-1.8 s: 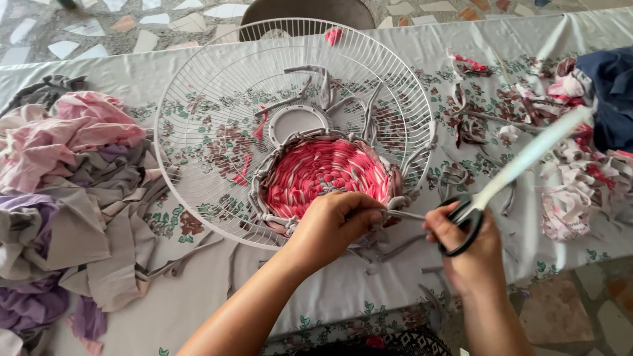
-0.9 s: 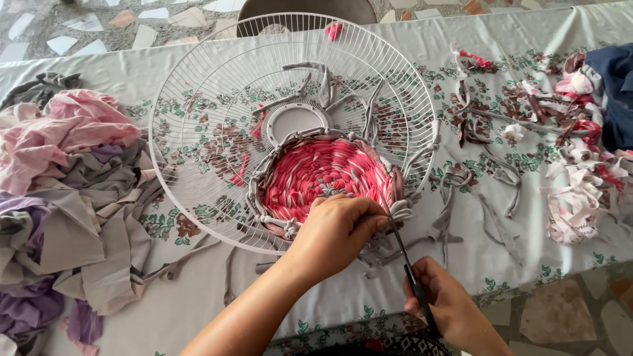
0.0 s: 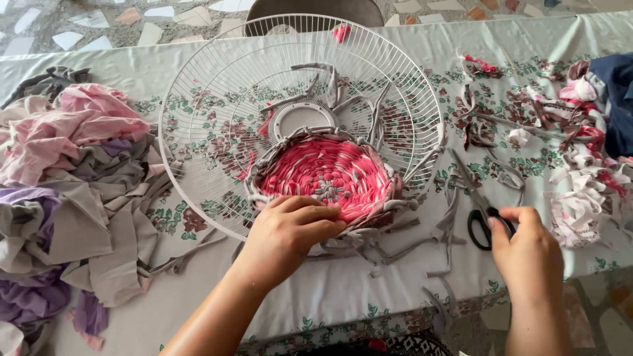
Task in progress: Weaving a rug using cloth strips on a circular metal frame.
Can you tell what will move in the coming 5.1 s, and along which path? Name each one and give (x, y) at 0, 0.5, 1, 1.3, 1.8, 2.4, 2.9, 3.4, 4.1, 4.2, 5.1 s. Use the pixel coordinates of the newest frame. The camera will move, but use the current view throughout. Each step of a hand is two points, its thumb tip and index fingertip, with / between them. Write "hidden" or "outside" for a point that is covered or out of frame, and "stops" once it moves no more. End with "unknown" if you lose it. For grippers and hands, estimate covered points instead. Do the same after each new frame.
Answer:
round pink and grey woven rug: (325, 184) (316, 161) (322, 181) (322, 182) (320, 183) (323, 183) (324, 178) (320, 179) (312, 185) (312, 182) (341, 132)
left hand: (342, 207)/(348, 201) (305, 196)/(317, 187) (327, 228)/(327, 201) (320, 226)/(314, 222) (308, 225)/(312, 227) (309, 247)/(326, 220) (307, 231)/(312, 216) (348, 231)/(346, 229) (280, 251)/(290, 216) (273, 237)/(288, 212) (321, 151)/(323, 115)
right hand: (398, 304)/(399, 295) (384, 192)/(376, 185) (358, 216)/(344, 198) (370, 228)/(362, 212) (377, 225)/(377, 224) (406, 241)/(392, 220) (396, 221)/(397, 221) (408, 217)/(403, 220) (392, 244)/(381, 202) (391, 242)/(377, 194) (358, 180)/(348, 155)

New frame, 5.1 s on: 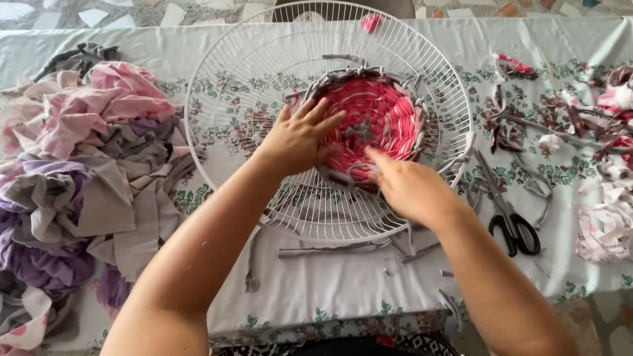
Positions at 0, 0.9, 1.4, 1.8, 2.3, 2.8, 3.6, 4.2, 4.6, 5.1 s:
round pink and grey woven rug: (363, 130) (358, 140) (338, 123) (327, 132) (328, 131) (319, 124) stops
white circular wire frame: (328, 122) (321, 138) (312, 124) (321, 120) (326, 118) (326, 118) (328, 109) (328, 110) (331, 110) (333, 111)
left hand: (341, 147)/(345, 111) (341, 105)/(317, 107) (320, 50)/(318, 64) (355, 134)/(347, 96) (357, 200)/(365, 136) (294, 174)/(335, 151) (324, 223)/(329, 222) (332, 219)/(325, 228) (327, 220)/(323, 228) (324, 234)/(334, 227)
right hand: (377, 179)/(368, 153) (400, 188)/(407, 142) (401, 179)/(405, 132) (394, 175)/(387, 136) (396, 225)/(377, 189) (426, 233)/(427, 225) (344, 223)/(341, 218) (357, 217)/(353, 215) (351, 224)/(353, 219) (362, 221)/(359, 221)

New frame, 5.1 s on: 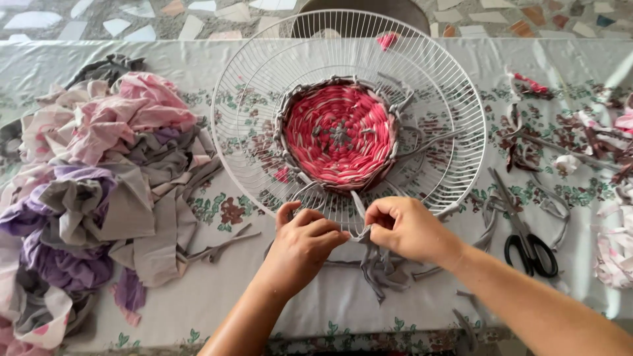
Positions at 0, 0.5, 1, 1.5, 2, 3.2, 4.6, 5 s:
round pink and grey woven rug: (337, 134) (337, 134) (337, 134) (337, 134) (337, 134) (337, 134) (349, 149) (353, 151)
white circular wire frame: (348, 123) (342, 122) (340, 125) (343, 127) (346, 127) (342, 128) (334, 129) (336, 124)
left hand: (336, 245)/(347, 239) (333, 242)/(351, 234) (333, 245)/(352, 237) (326, 249)/(337, 244) (326, 244)/(336, 240) (334, 246)/(335, 244) (296, 151)/(307, 146) (314, 138)/(307, 118)
right hand: (375, 233)/(371, 233) (378, 230)/(373, 228) (366, 240)/(344, 212) (375, 258)/(366, 251) (375, 235)/(370, 239) (346, 243)/(351, 228) (440, 196)/(438, 192) (369, 232)/(367, 216)

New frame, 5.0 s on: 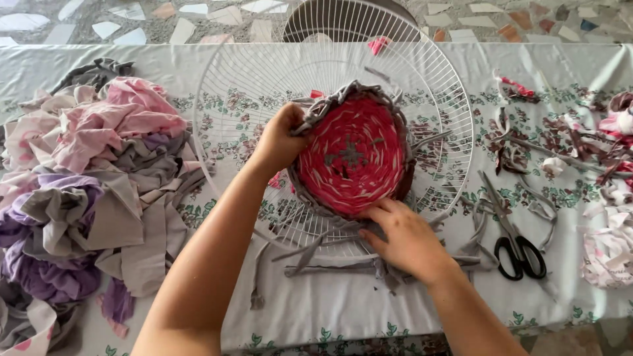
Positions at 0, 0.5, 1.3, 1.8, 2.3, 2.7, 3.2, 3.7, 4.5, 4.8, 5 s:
round pink and grey woven rug: (350, 154) (341, 155) (340, 153) (338, 149) (336, 148) (336, 149) (329, 147) (329, 142) (328, 150) stops
left hand: (312, 141)/(304, 121) (293, 125)/(286, 115) (305, 95)/(292, 102) (298, 91)/(295, 86) (289, 86)/(286, 86) (293, 99)/(286, 103) (352, 212)/(357, 176) (328, 221)/(348, 200) (349, 197)/(349, 187) (348, 201)/(349, 189) (353, 216)/(357, 199)
right hand: (366, 234)/(365, 219) (363, 233)/(362, 218) (362, 241)/(358, 220) (363, 241)/(361, 208) (363, 230)/(358, 210) (393, 206)/(387, 198) (416, 196)/(415, 187) (420, 190)/(409, 179) (414, 152)/(414, 146) (385, 225)/(390, 217) (396, 197)/(389, 189)

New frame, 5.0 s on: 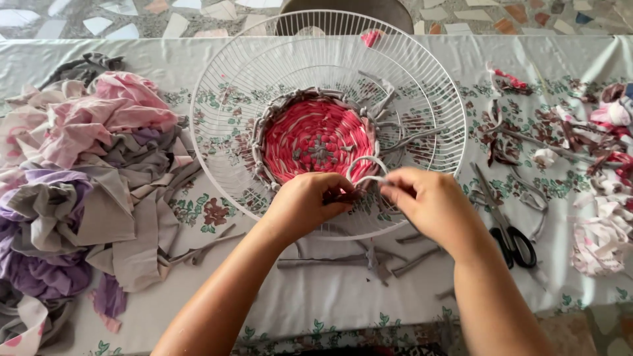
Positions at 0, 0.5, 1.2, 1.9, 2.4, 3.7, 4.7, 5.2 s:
left hand: (346, 212)/(350, 196) (343, 202)/(345, 191) (344, 198)/(341, 199) (342, 195)/(342, 197) (349, 204)/(345, 194) (345, 204)/(346, 191) (348, 201)/(350, 176) (361, 173)/(360, 167)
right hand: (388, 193)/(381, 186) (366, 164)/(370, 158) (389, 184)/(378, 170) (359, 200)/(367, 197) (367, 198)/(362, 195) (371, 196)/(371, 192) (400, 136)/(395, 138) (420, 133)/(412, 133)

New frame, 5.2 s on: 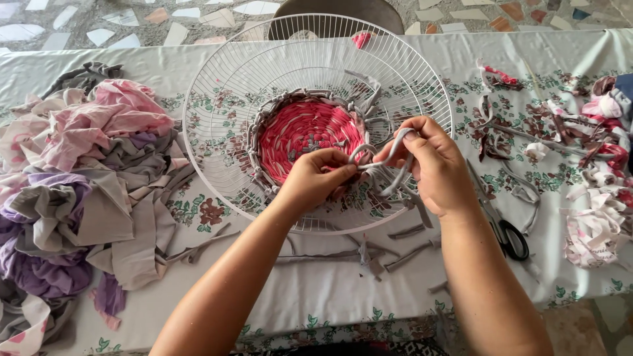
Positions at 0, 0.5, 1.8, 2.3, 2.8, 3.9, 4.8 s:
round pink and grey woven rug: (308, 146) (311, 147) (308, 141) (310, 149) (334, 192) (336, 187) (337, 182)
left hand: (355, 174)/(354, 168) (347, 157)/(346, 154) (343, 176)/(340, 170) (338, 199)/(340, 189) (337, 245)/(347, 230) (333, 261)/(339, 248) (322, 240)/(330, 223)
right hand: (410, 132)/(402, 132) (403, 139)/(395, 137) (348, 180)/(357, 180) (357, 320)/(364, 315) unknown

